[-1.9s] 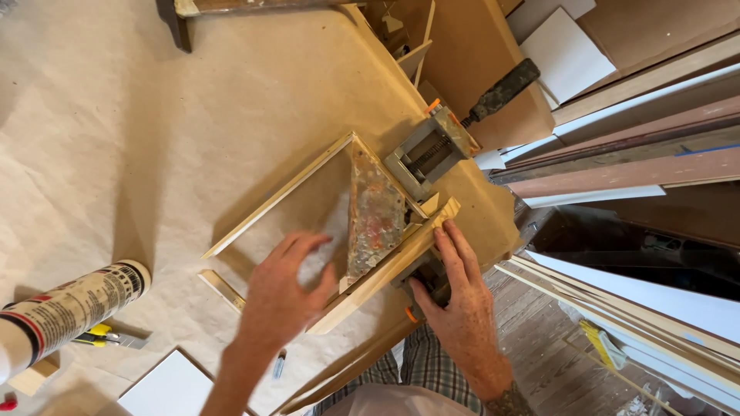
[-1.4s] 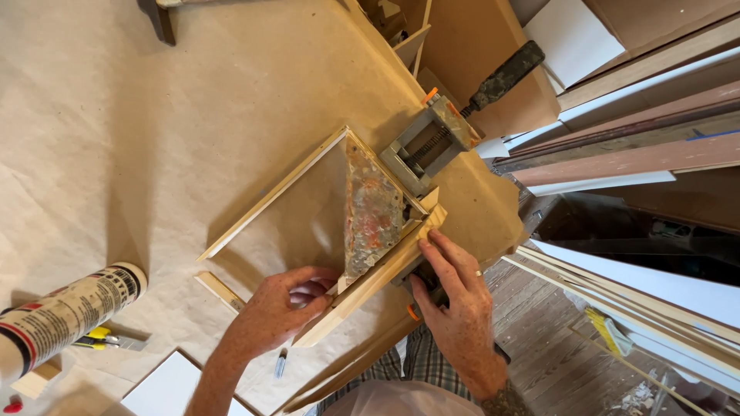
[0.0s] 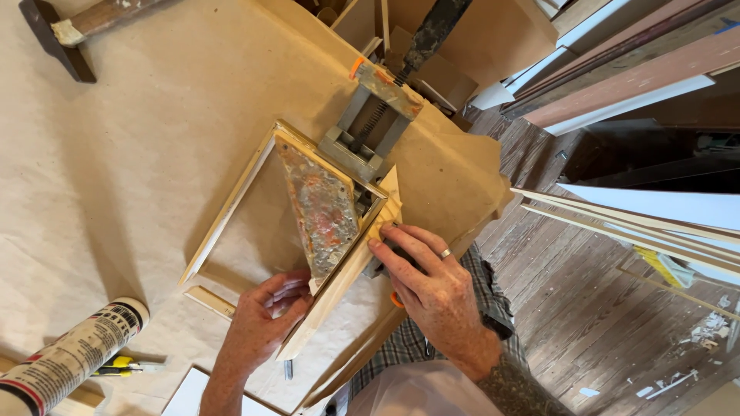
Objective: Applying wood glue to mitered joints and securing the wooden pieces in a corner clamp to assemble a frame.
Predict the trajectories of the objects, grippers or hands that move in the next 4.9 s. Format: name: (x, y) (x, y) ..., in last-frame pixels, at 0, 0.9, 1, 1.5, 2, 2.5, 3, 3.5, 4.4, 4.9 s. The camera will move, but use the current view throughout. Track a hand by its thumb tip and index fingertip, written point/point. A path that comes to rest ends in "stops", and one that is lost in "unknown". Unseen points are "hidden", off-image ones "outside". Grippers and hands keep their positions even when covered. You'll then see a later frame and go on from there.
mitered pine wood strip: (341, 281) (339, 280) (339, 280) (381, 219) (380, 217) (378, 220) (378, 222) (379, 219) (375, 224) (381, 216)
metal corner clamp with black screw handle: (377, 266) (377, 266) (377, 266) (377, 266) (377, 266) (399, 262) (393, 262) stops
left hand: (310, 301)/(314, 279) (309, 299)/(313, 280) (308, 299)/(313, 280) (371, 256)/(379, 204) (367, 251)/(378, 196) (369, 250)/(377, 194) (368, 249)/(378, 195) (369, 250)/(376, 198) (372, 257)/(377, 197) (370, 256)/(379, 197)
right hand: (391, 261)/(375, 241) (391, 260)/(372, 241) (391, 260)/(372, 241) (387, 260)/(373, 241) (390, 258)/(374, 241) (443, 333)/(457, 291) (469, 314)/(451, 296) (457, 328)/(461, 298) (450, 312)/(447, 299) (447, 316)/(455, 312)

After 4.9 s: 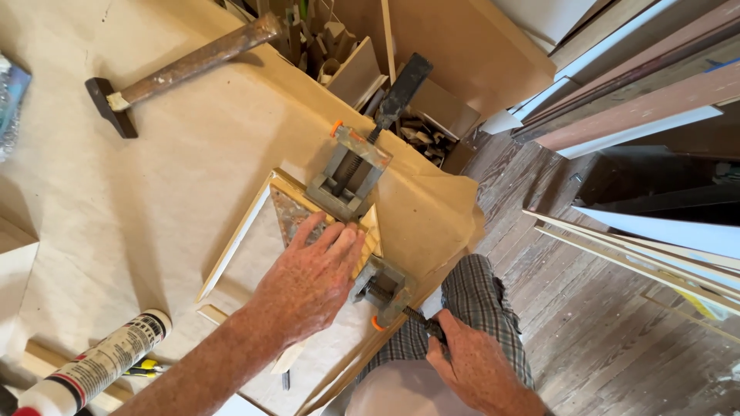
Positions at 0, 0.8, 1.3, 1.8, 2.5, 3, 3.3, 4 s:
mitered pine wood strip: (365, 251) (368, 251) (367, 250) (344, 264) (352, 253) (303, 337) (299, 336) (296, 343)
thin wooden frame: (280, 261) (282, 263) (282, 257) (267, 266) (255, 275) (265, 278) stops
left hand: (355, 286)/(364, 234) (356, 287)/(364, 237) (353, 283)/(368, 239) (351, 304)/(338, 304) (357, 269)/(354, 252) (377, 290)/(356, 223) (365, 280)/(347, 236) (363, 279)/(351, 237)
right hand: (431, 342)/(439, 339) (428, 342)/(454, 352) (418, 312)/(424, 288) (377, 243)/(380, 220) (389, 228)/(389, 223) (361, 230)/(378, 232) (365, 230)/(372, 226) (383, 234)/(393, 230)

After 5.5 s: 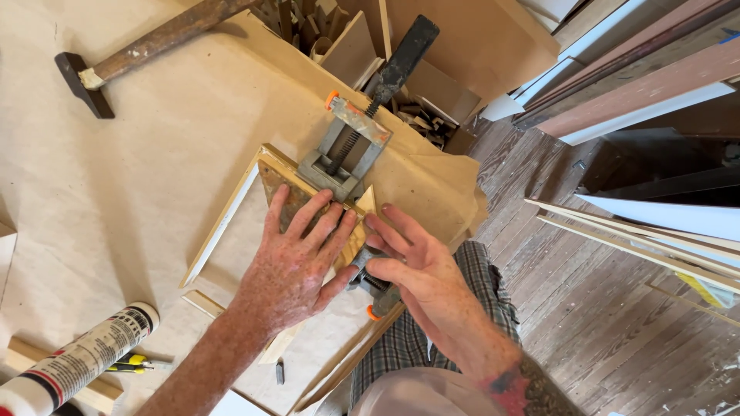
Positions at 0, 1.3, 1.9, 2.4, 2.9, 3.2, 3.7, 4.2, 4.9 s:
mitered pine wood strip: (350, 248) (356, 243) (352, 245) (299, 314) (310, 316) (320, 298) (320, 299) (322, 299) (326, 297)
thin wooden frame: (273, 246) (271, 255) (263, 247) (267, 249) (268, 267) (272, 263) stops
left hand: (357, 269)/(353, 217) (355, 268)/(352, 233) (350, 271)/(358, 222) (350, 272)/(360, 219) (348, 274)/(354, 222) (279, 310)/(278, 305) (296, 324)/(309, 310) (297, 325)/(308, 315) (295, 322)/(305, 319)
right hand: (369, 263)/(381, 206) (451, 341)/(449, 305) (414, 331)/(444, 341) (415, 332)/(449, 353) (414, 319)/(437, 280) (347, 285)/(374, 228) (344, 272)/(360, 224) (344, 271)/(361, 222) (452, 299)/(448, 300)

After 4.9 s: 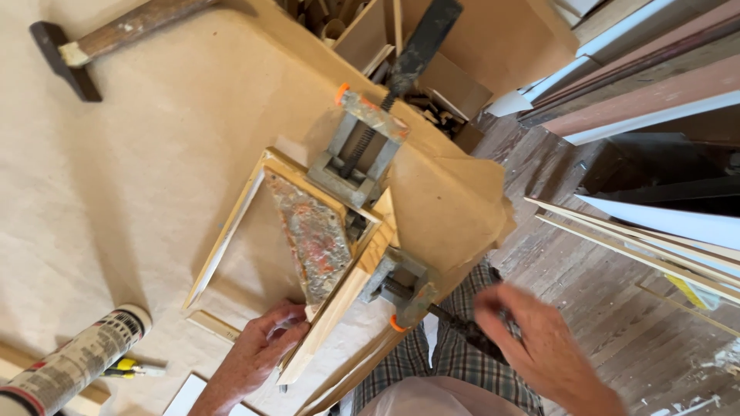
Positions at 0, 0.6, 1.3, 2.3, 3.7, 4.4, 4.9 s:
mitered pine wood strip: (339, 300) (340, 301) (338, 304) (347, 290) (358, 269) (359, 266) (365, 260)
left hand: (305, 327)/(314, 322) (306, 327)/(315, 325) (305, 328)/(317, 323) (316, 309)/(310, 289) (359, 294)/(364, 232) stops
right hand: (477, 310)/(470, 310) (464, 350)/(481, 328) (380, 254)/(386, 225) (383, 250)/(382, 222) (404, 287)/(409, 243) (469, 347)/(468, 314) (473, 319)/(456, 344)

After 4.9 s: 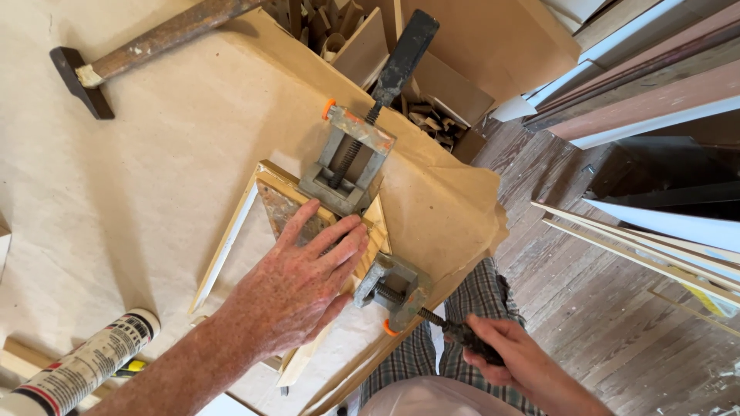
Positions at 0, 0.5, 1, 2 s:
right hand: (468, 328)/(452, 352) (427, 342)/(459, 360) (425, 358)/(455, 360) (418, 311)/(426, 288)

